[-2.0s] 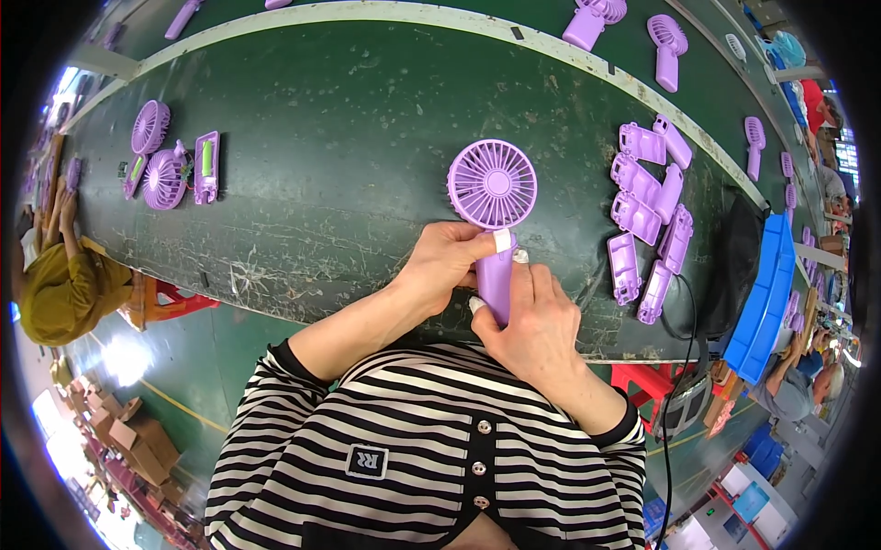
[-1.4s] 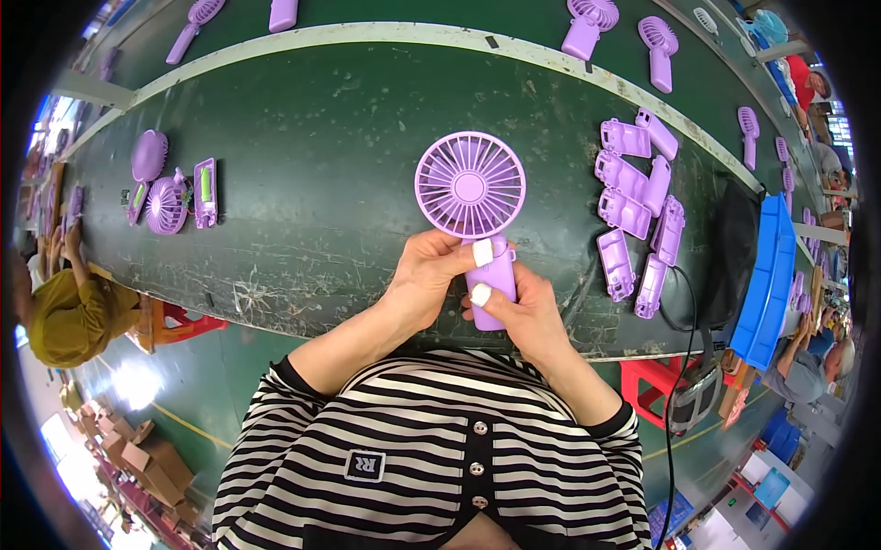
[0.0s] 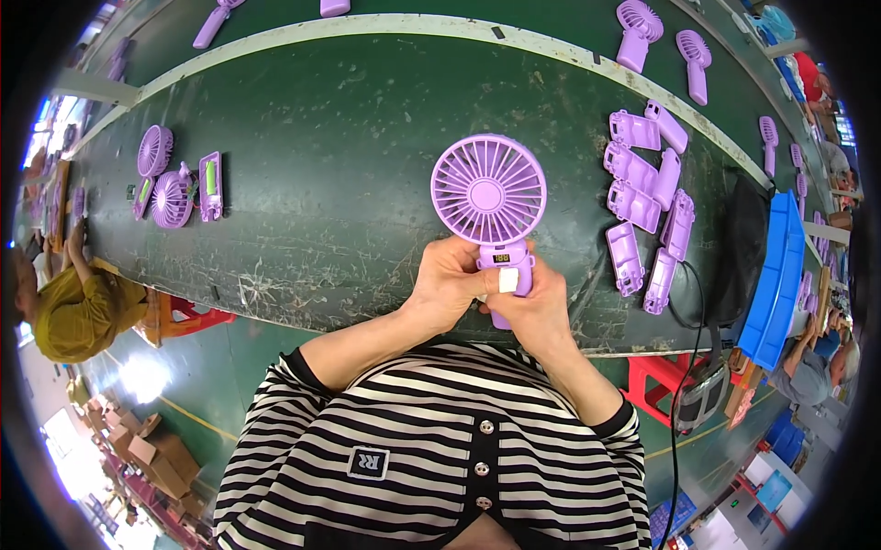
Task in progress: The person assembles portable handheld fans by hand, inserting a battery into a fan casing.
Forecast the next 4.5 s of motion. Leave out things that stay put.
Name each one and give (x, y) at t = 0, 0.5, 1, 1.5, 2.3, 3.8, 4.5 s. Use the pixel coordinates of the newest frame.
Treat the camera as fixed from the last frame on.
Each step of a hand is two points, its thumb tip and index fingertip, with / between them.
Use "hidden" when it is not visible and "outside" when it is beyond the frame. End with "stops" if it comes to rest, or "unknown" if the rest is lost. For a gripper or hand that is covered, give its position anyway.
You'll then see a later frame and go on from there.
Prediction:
purple handheld fan: (494, 228) (463, 102) outside outside stops
purple handheld fan with green battery: (189, 194) (189, 194) (189, 194) (196, 190) (425, 181) (527, 189) (523, 215)
left hand: (511, 272)/(519, 238) (490, 123)/(489, 114) (511, 23)/outside (175, 185)/(152, 200) (435, 120)/(425, 104) (481, 224)/(506, 257) (516, 269)/(523, 241)
right hand: (487, 292)/(492, 264) (488, 272)/(485, 232) (504, 313)/(494, 266) outside (429, 181)/(441, 104) (618, 159)/(577, 128) (561, 195)/(559, 171)

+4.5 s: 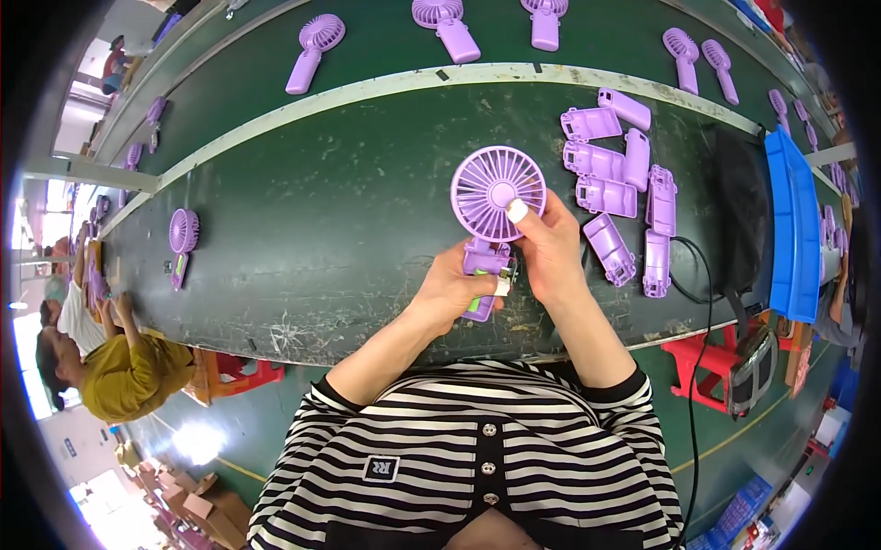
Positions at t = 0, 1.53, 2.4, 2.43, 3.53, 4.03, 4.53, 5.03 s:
left hand: (499, 281)/(503, 255) (478, 243)/(488, 261) (475, 237)/(495, 244) (475, 237)/(494, 244) (467, 228)/(485, 242) (467, 230)/(486, 243) (466, 241)/(485, 249) (486, 266)/(494, 263)
right hand: (515, 204)/(515, 183) (513, 287)/(490, 264) (506, 280)/(511, 275) (505, 280)/(511, 277) (513, 249)/(507, 240) (511, 252)/(505, 242) (508, 276)/(500, 258) (502, 283)/(496, 264)

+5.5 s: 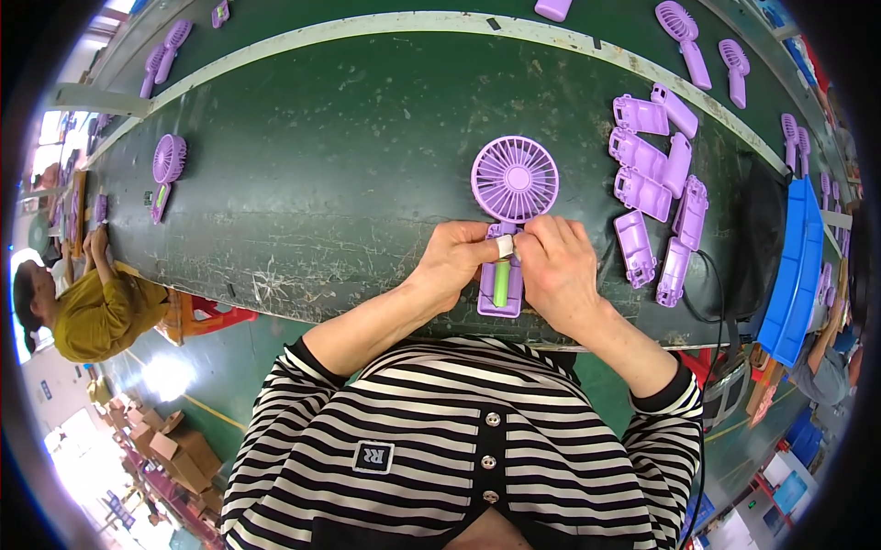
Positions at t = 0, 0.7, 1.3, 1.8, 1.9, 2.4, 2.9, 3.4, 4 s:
purple handheld fan with green battery: (509, 221) (508, 220) (473, 165) (478, 170) (476, 172) (486, 178) (502, 199) (482, 215) (483, 208)
purple handle cover: (641, 115) (641, 115) (641, 115) (641, 115) (641, 115) (641, 115) (641, 115) (628, 115) (567, 223)
left hand: (507, 238)/(514, 241) (513, 237)/(518, 239) (488, 185)/(497, 174) (498, 193)/(506, 176) (497, 195)/(504, 176) (501, 196)/(509, 188) (505, 217)/(511, 214) (486, 228)/(494, 227) (485, 220)/(490, 222)
right hand: (528, 255)/(525, 245) (527, 251)/(528, 244) (495, 233)/(521, 198) (522, 217)/(537, 191) (519, 217)/(532, 188) (536, 232)/(532, 206) (523, 288)/(514, 242) (649, 127)/(634, 99) (565, 244)/(584, 197)

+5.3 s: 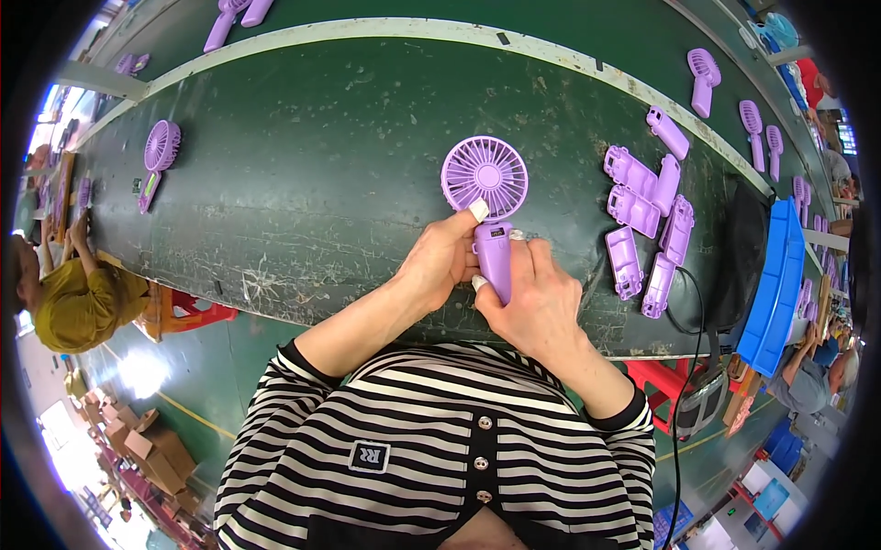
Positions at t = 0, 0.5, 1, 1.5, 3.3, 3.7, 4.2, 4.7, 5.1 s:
purple handheld fan with green battery: (489, 216) (491, 216) (504, 210) (511, 213) (634, 6) stops
purple handle cover: (494, 260) (496, 265) (513, 268) (524, 270) (628, 21) stops
purple handheld fan with green battery: outside outside outside outside outside (530, 105) (498, 169) (476, 180) (434, 254)
left hand: (479, 200)/(502, 223) (497, 225)/(501, 231) (491, 232)/(504, 219) (501, 243)/(512, 222) outside (458, 175)/(464, 126) (384, 217)/(431, 174) (391, 217)/(436, 151) (433, 220)/(430, 194)
right hand: (491, 283)/(513, 246) (489, 284)/(515, 243) (486, 277)/(494, 265) (484, 274)/(492, 246) (460, 217)/(464, 202) (465, 234)/(465, 220) (519, 128)/(575, 99) (543, 152)/(577, 114) (577, 174)/(581, 137)

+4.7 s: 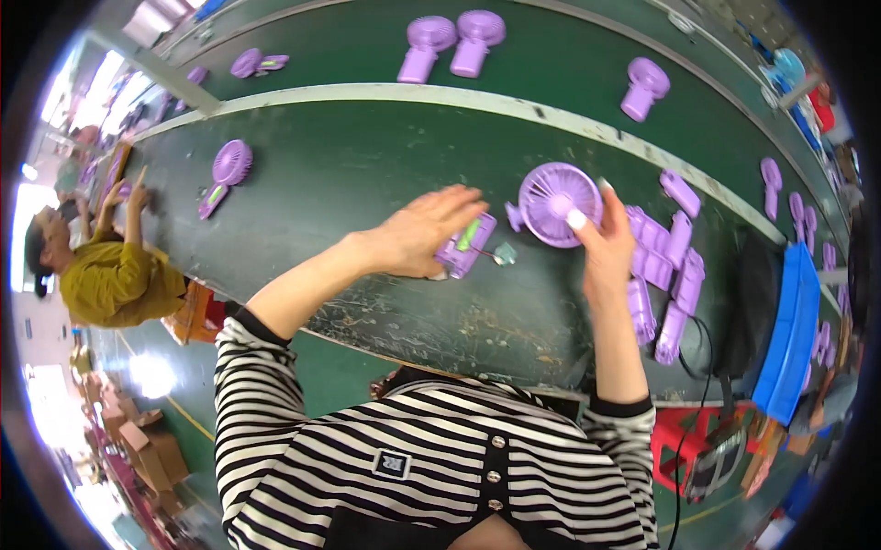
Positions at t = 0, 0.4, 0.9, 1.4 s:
purple handheld fan with green battery: (520, 220) (506, 254) (514, 224) (514, 198)
left hand: (444, 262)/(487, 210) (478, 269)/(477, 247) (542, 275)/(549, 280) (538, 261)/(549, 285)
right hand: (572, 216)/(601, 185) (598, 234)/(604, 205) (606, 216)/(577, 198) (619, 224)/(575, 206)

